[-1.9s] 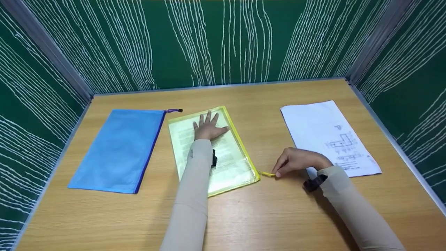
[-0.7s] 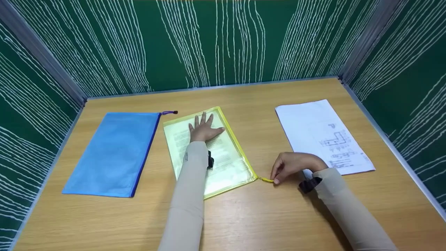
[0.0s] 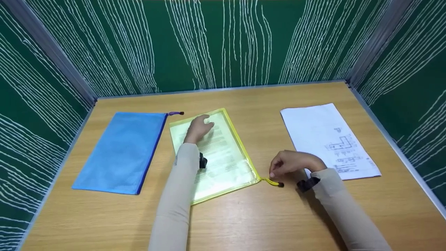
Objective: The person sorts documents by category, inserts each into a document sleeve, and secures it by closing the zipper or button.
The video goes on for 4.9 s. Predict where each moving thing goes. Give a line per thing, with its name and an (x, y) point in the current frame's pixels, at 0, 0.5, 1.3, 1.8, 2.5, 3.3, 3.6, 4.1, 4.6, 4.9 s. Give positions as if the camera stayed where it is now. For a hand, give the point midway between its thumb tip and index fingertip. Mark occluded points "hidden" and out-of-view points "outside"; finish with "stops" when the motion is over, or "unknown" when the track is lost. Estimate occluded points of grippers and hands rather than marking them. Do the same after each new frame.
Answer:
yellow zipper document sleeve: (215, 152) (215, 152) (213, 152) (213, 152) (221, 150) (242, 144) (249, 143) (256, 142) stops
left hand: (220, 118) (197, 123) (182, 136) (187, 143) (198, 138) (219, 131) (226, 130) (232, 132) (230, 132) (224, 132)
right hand: (280, 175) (270, 151) (252, 138) (250, 143) (258, 141) (282, 136) (289, 136) (296, 136) stops

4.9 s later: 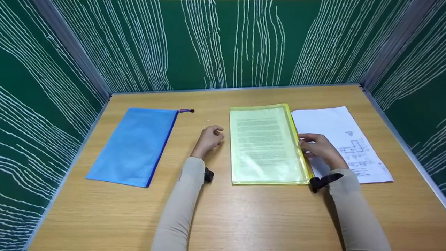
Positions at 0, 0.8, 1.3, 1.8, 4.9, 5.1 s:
blue zipper document sleeve: (136, 146) (136, 146) (136, 146) (133, 145) (155, 143) (159, 143)
white paper with technical drawing: (339, 144) (339, 144) (339, 144) (339, 144) hidden (313, 148)
left hand: (233, 131) (183, 127) (176, 135) (174, 137) (197, 139) (200, 138)
right hand: (306, 138) (340, 125) (356, 129) (361, 137) unknown

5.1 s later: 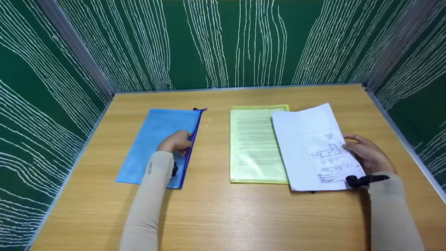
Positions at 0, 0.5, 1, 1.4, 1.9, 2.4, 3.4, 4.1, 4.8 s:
blue zipper document sleeve: (161, 142) (170, 143) (178, 143) (179, 142) (183, 143) stops
white paper with technical drawing: (315, 148) (304, 150) (295, 146) (285, 140) (271, 138) (260, 136) (247, 139) (243, 138) (239, 140)
left hand: (202, 137) (210, 135) (217, 134) (219, 132) (220, 131) (218, 131) (219, 132) (222, 133) (223, 132)
right hand: (348, 140) (338, 139) (331, 138) (322, 132) (306, 131) (294, 132) (280, 132) (276, 129) (270, 133)

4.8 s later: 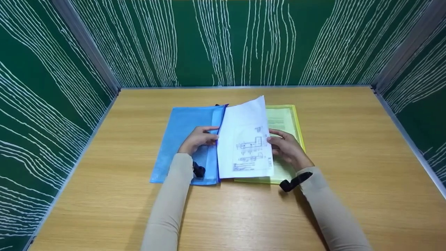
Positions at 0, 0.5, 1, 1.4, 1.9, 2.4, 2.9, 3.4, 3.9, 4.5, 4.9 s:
white paper with technical drawing: (244, 139) (242, 141) (240, 141) (239, 141) (237, 141) (236, 142) (233, 142) (230, 142) (229, 142) stops
right hand: (276, 133) (271, 135) (266, 137) (262, 137) (257, 137) (255, 137) (250, 137) (245, 138) (243, 138) (239, 138) (237, 139)

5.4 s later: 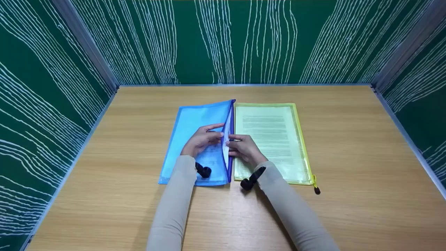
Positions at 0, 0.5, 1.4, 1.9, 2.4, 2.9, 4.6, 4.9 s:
left hand: (233, 128) (232, 128) (231, 132) (228, 134) (222, 130) (218, 119) unknown
right hand: (235, 138) (233, 139) (236, 139) (242, 137) (248, 130) (256, 120) (236, 102) (239, 107)

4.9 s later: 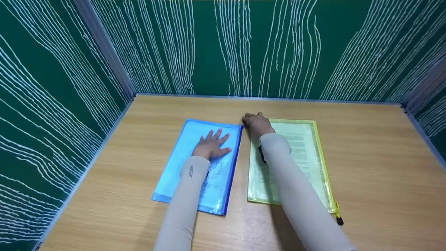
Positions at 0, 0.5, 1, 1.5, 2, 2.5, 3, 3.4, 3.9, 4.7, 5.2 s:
right hand: (255, 122) (257, 125) (261, 128) (262, 130) (261, 132) (259, 135) (257, 133) (254, 135) (258, 136) (262, 138) (262, 142)

